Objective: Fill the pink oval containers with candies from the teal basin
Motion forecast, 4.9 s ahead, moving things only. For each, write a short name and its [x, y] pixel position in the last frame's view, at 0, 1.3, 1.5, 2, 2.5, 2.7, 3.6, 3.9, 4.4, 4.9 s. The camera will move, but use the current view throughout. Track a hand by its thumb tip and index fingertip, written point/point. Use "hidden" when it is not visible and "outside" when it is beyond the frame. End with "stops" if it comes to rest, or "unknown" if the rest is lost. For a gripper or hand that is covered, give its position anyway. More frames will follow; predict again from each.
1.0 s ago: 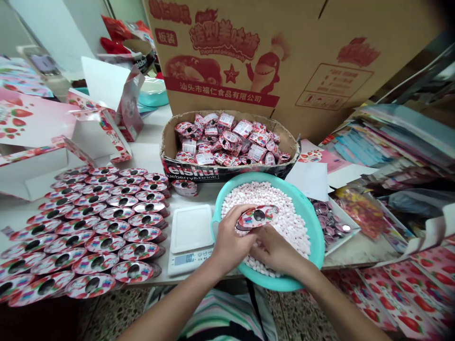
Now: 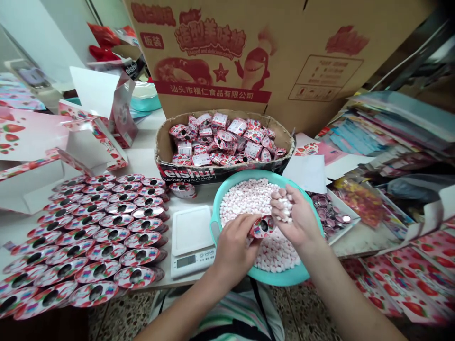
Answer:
pink oval container: [262, 227] [182, 230] [183, 227] [189, 226] [189, 225] [189, 225] [219, 201] [230, 202] [233, 198] [201, 201]
left hand: [256, 239]/[264, 218] [190, 237]/[179, 224] [191, 231]/[181, 220] [195, 233]/[183, 218] [179, 241]/[168, 228] [179, 242]/[169, 228] [213, 204]/[221, 189] [219, 202]/[234, 190] [222, 202]/[236, 188] [212, 209]/[198, 195]
right hand: [282, 186]/[287, 195] [292, 208]/[299, 228] [287, 215]/[294, 234] [284, 219]/[291, 238] [283, 220]/[290, 238] [283, 220]/[289, 238] [288, 218]/[291, 240] stops

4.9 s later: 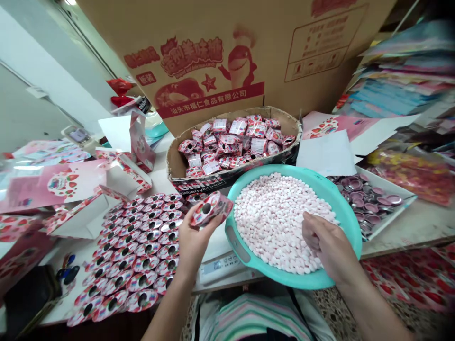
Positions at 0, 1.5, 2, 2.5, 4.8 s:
pink oval container: [208, 210] [191, 211] stops
left hand: [220, 216]/[206, 204] [182, 241]/[177, 233] [183, 242]/[179, 234] [184, 245]/[181, 237] [194, 172]/[194, 172]
right hand: [304, 213]/[314, 236] [299, 216]/[312, 235] [301, 214]/[313, 233] [292, 211]/[300, 222] unknown

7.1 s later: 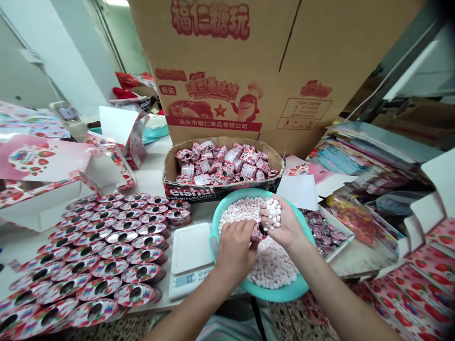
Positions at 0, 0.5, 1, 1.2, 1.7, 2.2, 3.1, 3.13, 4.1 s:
handful of pale pink candies: [271, 213] [268, 215] [265, 214] [262, 214] [263, 216] [261, 212] [285, 222] [285, 224] [261, 218]
left hand: [255, 241]/[259, 227] [259, 241]/[258, 231] [259, 241]/[257, 229] [258, 239]/[256, 225] [259, 238]/[259, 223] [259, 239]/[259, 224] [250, 240]/[248, 222] [250, 240]/[247, 222] [255, 249]/[257, 230]
right hand: [267, 198]/[271, 203] [268, 193]/[270, 203] [263, 193]/[267, 204] [261, 192]/[265, 203] [261, 192]/[266, 205] [260, 193]/[264, 205] [282, 206]/[286, 220] [281, 207]/[284, 221] [266, 198]/[263, 214]

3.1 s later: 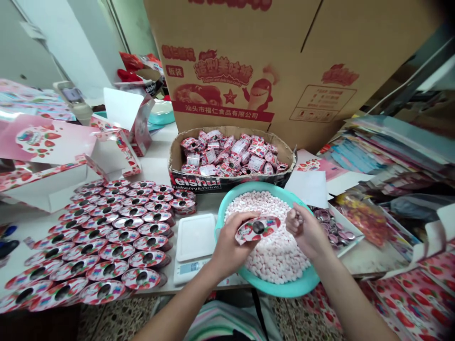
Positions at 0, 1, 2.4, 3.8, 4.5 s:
pink oval container: [257, 229] [260, 232] [186, 229] [197, 233] [197, 233]
handful of pale pink candies: [296, 220] [272, 212] hidden hidden hidden
left hand: [258, 234]/[256, 215] [262, 243]/[266, 224] [194, 233]/[186, 223] [178, 244]/[175, 234] [177, 256]/[175, 245]
right hand: [293, 202]/[295, 217] [279, 192]/[274, 209] [268, 237]/[267, 242] [270, 236]/[271, 240] [201, 227]/[200, 228]

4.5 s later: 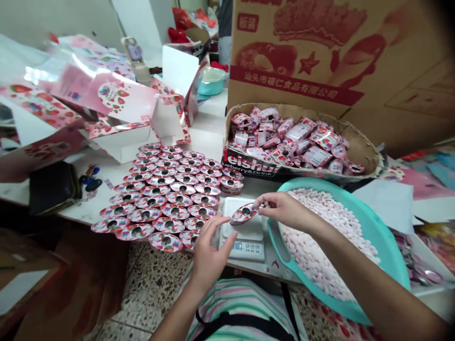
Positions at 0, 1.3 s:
left hand: [232, 233]/[230, 221] [222, 229]/[222, 219]
right hand: [257, 211]/[253, 211] [299, 220]/[300, 222]

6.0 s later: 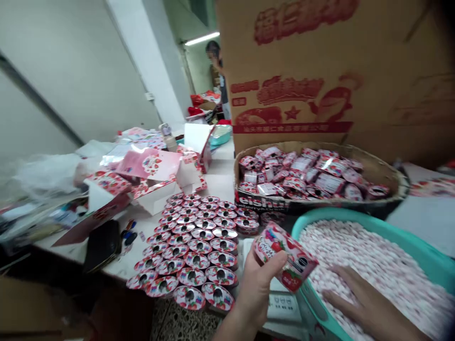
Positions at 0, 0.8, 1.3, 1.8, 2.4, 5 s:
pink oval container: [284, 256] [346, 282] [377, 292] [379, 293] [372, 289] [357, 272]
handful of pale pink candies: hidden [387, 280] [418, 267] [413, 272] [397, 269] [439, 283]
left hand: [284, 253]/[274, 238] [360, 292]/[324, 261] [375, 310]/[370, 281] [386, 314]/[392, 288] [381, 308]/[381, 279] [385, 300]/[372, 274]
right hand: [326, 288]/[327, 270] [373, 253]/[370, 259] [410, 237]/[416, 245] [399, 237]/[403, 250] [384, 233]/[392, 248] [426, 245]/[436, 270]

